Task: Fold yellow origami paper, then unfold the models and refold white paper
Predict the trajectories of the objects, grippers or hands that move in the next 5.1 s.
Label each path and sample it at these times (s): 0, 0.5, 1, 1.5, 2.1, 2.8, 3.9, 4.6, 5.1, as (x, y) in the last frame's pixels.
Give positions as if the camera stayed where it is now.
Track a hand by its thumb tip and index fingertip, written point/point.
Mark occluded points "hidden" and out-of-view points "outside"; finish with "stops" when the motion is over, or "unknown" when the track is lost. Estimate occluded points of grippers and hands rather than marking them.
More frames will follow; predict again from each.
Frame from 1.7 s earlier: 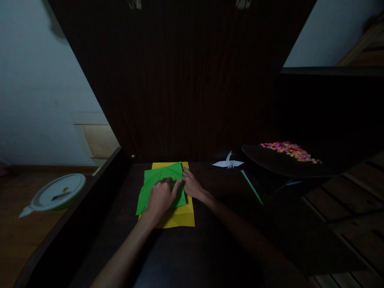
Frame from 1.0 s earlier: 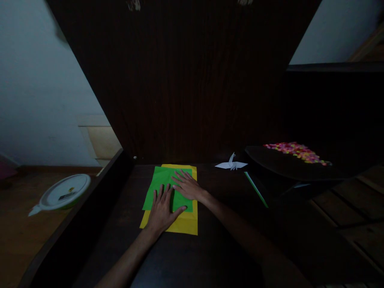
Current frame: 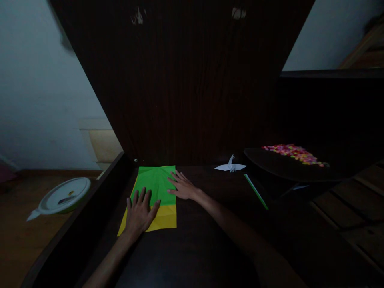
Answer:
green paper sheet: (154, 185) (144, 187) stops
yellow paper sheet: (155, 217) (142, 218) (141, 216) (141, 216) (136, 215) stops
white origami crane: (231, 166) (231, 166) (231, 166) (231, 166) (230, 167) (215, 178) (196, 183) stops
left hand: (158, 202)/(151, 192) (143, 204)/(138, 192) (141, 202)/(139, 189) (140, 201)/(139, 189) (153, 183)/(149, 175) (180, 186)/(179, 175) (193, 191)/(194, 188) (199, 195)/(195, 191) (197, 193)/(193, 187)
right hand: (167, 193)/(167, 179) (154, 197)/(158, 177) (153, 195)/(156, 175) (162, 189)/(163, 172) (234, 168)/(231, 162) (222, 175)/(217, 173) (205, 190)/(206, 186) (206, 194)/(203, 192) (207, 193)/(206, 192)

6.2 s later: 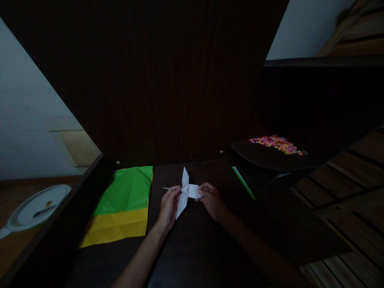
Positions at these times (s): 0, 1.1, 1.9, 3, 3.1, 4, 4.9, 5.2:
white origami crane: (186, 191) (191, 196) (190, 194) (191, 198) (192, 198) (184, 194) (189, 198) (192, 199)
left hand: (181, 188)/(181, 188) (190, 203)/(187, 197) (187, 200)/(185, 196) (188, 194)/(187, 191) (188, 194)/(187, 191) (181, 190)/(178, 183) (188, 195)/(180, 190) (191, 195)/(189, 194)
right hand: (198, 190)/(200, 190) (193, 198)/(194, 197) (192, 196)/(192, 190) (195, 193)/(196, 185) (195, 193)/(197, 185) (189, 206)/(189, 200) (192, 198)/(195, 198) (193, 199)/(195, 199)

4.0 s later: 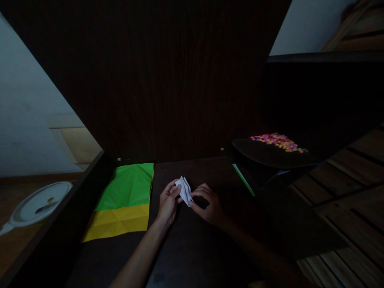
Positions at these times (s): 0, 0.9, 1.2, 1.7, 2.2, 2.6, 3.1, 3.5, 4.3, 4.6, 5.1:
white origami crane: (185, 190) (190, 194) (193, 195) (190, 192) (192, 192) (192, 194) (191, 193) (190, 196) (195, 191) (193, 191) (189, 186)
left hand: (183, 186)/(179, 180) (190, 191)/(181, 187) (192, 191)/(191, 191) (191, 191)/(190, 187) (191, 192)/(185, 185) (187, 190)/(187, 186) (185, 193)/(186, 179) (184, 193)/(187, 181) (193, 194)/(195, 183) (188, 192)/(193, 181) (192, 193)/(191, 179)
right hand: (191, 202)/(190, 196) (193, 194)/(196, 195) (194, 195)/(196, 195) (195, 195)/(196, 194) (197, 192)/(198, 186) (197, 192)/(197, 190) (197, 194)/(193, 185) (196, 197)/(193, 181) (198, 188)/(200, 187) (193, 200)/(193, 184) (191, 203)/(193, 181)

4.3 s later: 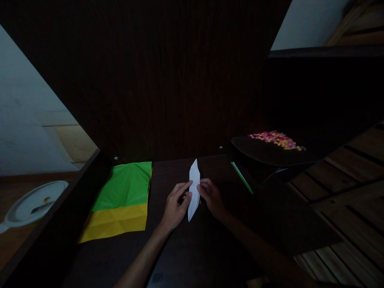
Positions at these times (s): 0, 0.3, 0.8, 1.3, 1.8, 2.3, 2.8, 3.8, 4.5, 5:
white origami crane: (194, 190) (191, 190) (188, 185) (195, 186) (195, 192) (193, 190) (194, 193) (191, 195) (189, 201) (187, 207)
left hand: (192, 194)/(194, 183) (187, 192)/(192, 180) (191, 193)/(189, 178) (188, 201)/(197, 184) (182, 203)/(197, 188) (187, 195)/(193, 183) (191, 196)/(191, 190) (190, 197)/(191, 192) (186, 193)/(189, 194) (188, 195)/(186, 199)
right hand: (197, 187)/(198, 186) (192, 199)/(192, 183) (190, 203)/(192, 180) (193, 197)/(195, 182) (204, 194)/(197, 182) (199, 182)/(203, 182) (199, 187)/(200, 187) (195, 195)/(195, 193) (193, 200)/(195, 194) (191, 204)/(193, 198)

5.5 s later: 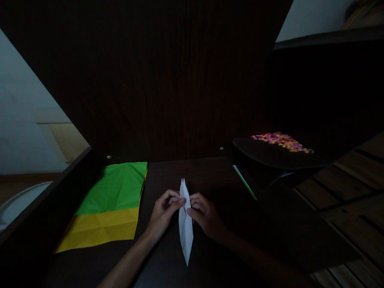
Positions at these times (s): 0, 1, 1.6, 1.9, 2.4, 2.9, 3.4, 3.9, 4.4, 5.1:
white origami crane: (185, 219) (186, 225) (191, 220) (193, 213) (188, 212) (187, 208) (188, 209) (187, 208) (185, 207) (183, 209)
left hand: (184, 200)/(181, 203) (180, 196)/(178, 195) (182, 208)/(183, 197) (188, 210)/(185, 191) (181, 201)/(185, 201) (184, 202)/(183, 195) (188, 206)/(184, 195) (190, 210)/(185, 192) (187, 207)/(182, 191) (183, 204)/(185, 203)
right hand: (187, 210)/(188, 206) (187, 208)/(187, 197) (191, 203)/(191, 202) (196, 197)/(193, 197) (193, 200)/(193, 193) (190, 208)/(189, 197) (191, 206)/(190, 197) (190, 205)/(190, 198) (193, 201)/(192, 196) (194, 202)/(192, 201)

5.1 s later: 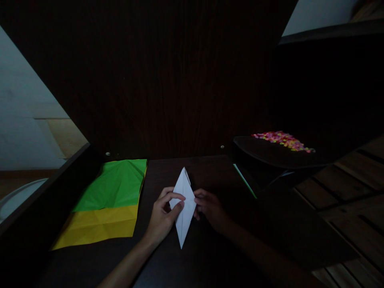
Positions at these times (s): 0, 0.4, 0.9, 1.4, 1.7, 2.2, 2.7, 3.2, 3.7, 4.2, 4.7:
white origami crane: (184, 206) (182, 208) (186, 214) (183, 214) (183, 212) (188, 217) (188, 219) (187, 214) (188, 205) stops
left hand: (184, 201)/(185, 201) (186, 201)/(186, 197) (190, 208)/(189, 201) (188, 207)/(188, 197) (189, 208)/(188, 195) (194, 217)/(194, 200) (194, 220)/(195, 202) (192, 213)/(191, 197) (184, 200)/(185, 193) (175, 205)/(179, 190) (182, 198)/(181, 191)
right hand: (194, 199)/(192, 199) (196, 201)/(195, 201) (196, 203)/(193, 197) (196, 202)/(201, 204) (194, 201)/(198, 191) (197, 191)/(201, 191) (200, 186)/(203, 187) (195, 193)/(201, 183) (194, 194)/(199, 191) (196, 202)/(195, 195) (195, 192)/(197, 189)

